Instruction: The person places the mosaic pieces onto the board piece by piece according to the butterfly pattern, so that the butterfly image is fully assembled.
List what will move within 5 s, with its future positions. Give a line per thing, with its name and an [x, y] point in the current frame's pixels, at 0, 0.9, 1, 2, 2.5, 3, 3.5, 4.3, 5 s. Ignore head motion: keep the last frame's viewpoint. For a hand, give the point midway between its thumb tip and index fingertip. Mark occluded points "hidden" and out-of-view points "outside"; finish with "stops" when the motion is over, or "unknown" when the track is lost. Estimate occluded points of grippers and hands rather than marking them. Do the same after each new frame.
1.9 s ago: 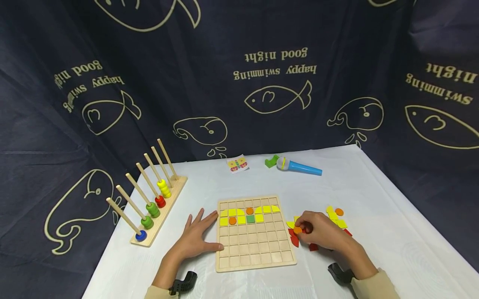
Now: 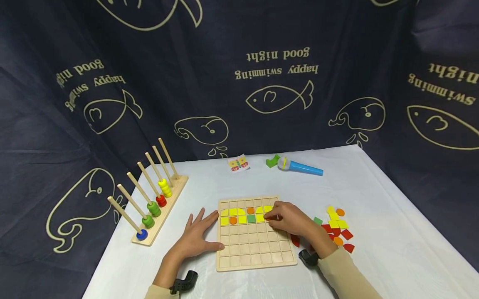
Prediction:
yellow square mosaic piece: [307, 221] [307, 221] [307, 221] [306, 220] [306, 218] [298, 213] [282, 215] [279, 217] [278, 216]
right hand: [267, 223] [299, 221] [307, 222] [305, 224] [305, 221] [297, 216] [281, 218] [279, 220] [291, 226]

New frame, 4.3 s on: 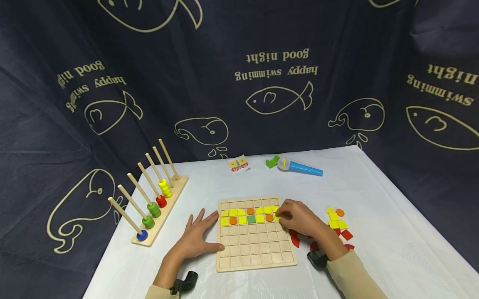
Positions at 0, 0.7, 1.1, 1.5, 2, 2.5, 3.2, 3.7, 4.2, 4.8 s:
yellow quarter-circle mosaic piece: [292, 225] [292, 225] [294, 226] [295, 224] [278, 220] [254, 222] [234, 227] [226, 230] stops
right hand: [279, 220] [290, 227] [294, 228] [294, 228] [279, 223] [256, 225] [235, 229] [226, 232] [227, 232] [249, 224]

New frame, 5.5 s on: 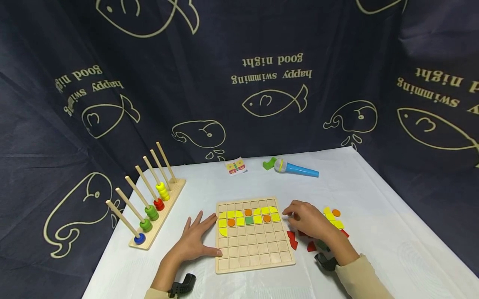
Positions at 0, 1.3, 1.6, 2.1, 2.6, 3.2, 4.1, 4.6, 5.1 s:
yellow square mosaic piece: hidden [290, 218] [280, 219] [263, 222] [247, 224] [233, 231] stops
right hand: [286, 219] [290, 221] [281, 222] [264, 224] [249, 227] [234, 234] [245, 231] [271, 222] [297, 221]

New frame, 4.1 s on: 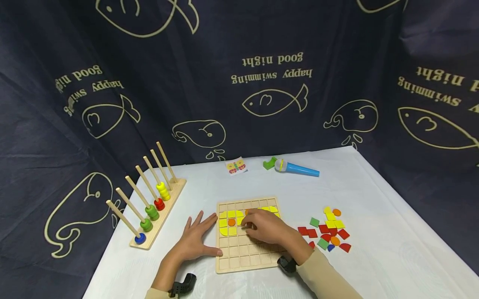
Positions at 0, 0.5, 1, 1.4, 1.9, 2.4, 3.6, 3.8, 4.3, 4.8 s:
yellow square mosaic piece: [331, 224] [331, 224] hidden hidden hidden hidden [332, 223] [330, 222] [328, 220] [316, 219]
right hand: [245, 231] [271, 222] [297, 220] [312, 221] [316, 225] [322, 224] [331, 222] [329, 221] [326, 223] [313, 221]

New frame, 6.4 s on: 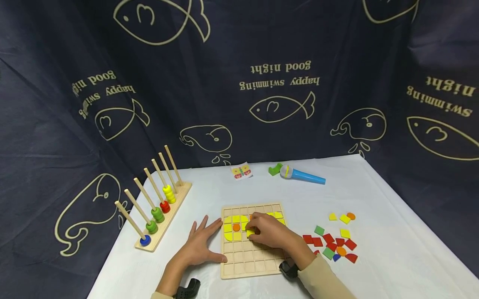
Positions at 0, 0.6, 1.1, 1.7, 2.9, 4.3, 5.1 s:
green square mosaic piece: [320, 230] [320, 230] [320, 230] hidden [315, 228] [262, 233] [256, 235]
right hand: [249, 237] [248, 237] [258, 232] [293, 227] [315, 232] [263, 235] [256, 237]

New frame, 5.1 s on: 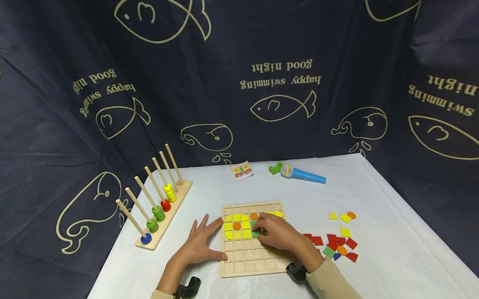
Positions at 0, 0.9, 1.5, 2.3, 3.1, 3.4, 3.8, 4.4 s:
yellow square mosaic piece: [346, 233] [346, 233] [345, 232] [344, 232] [339, 228] [333, 227] [324, 226] [305, 226]
right hand: [256, 236] [290, 229] [326, 230] [347, 237] [339, 233] [333, 231] [324, 231] [305, 229]

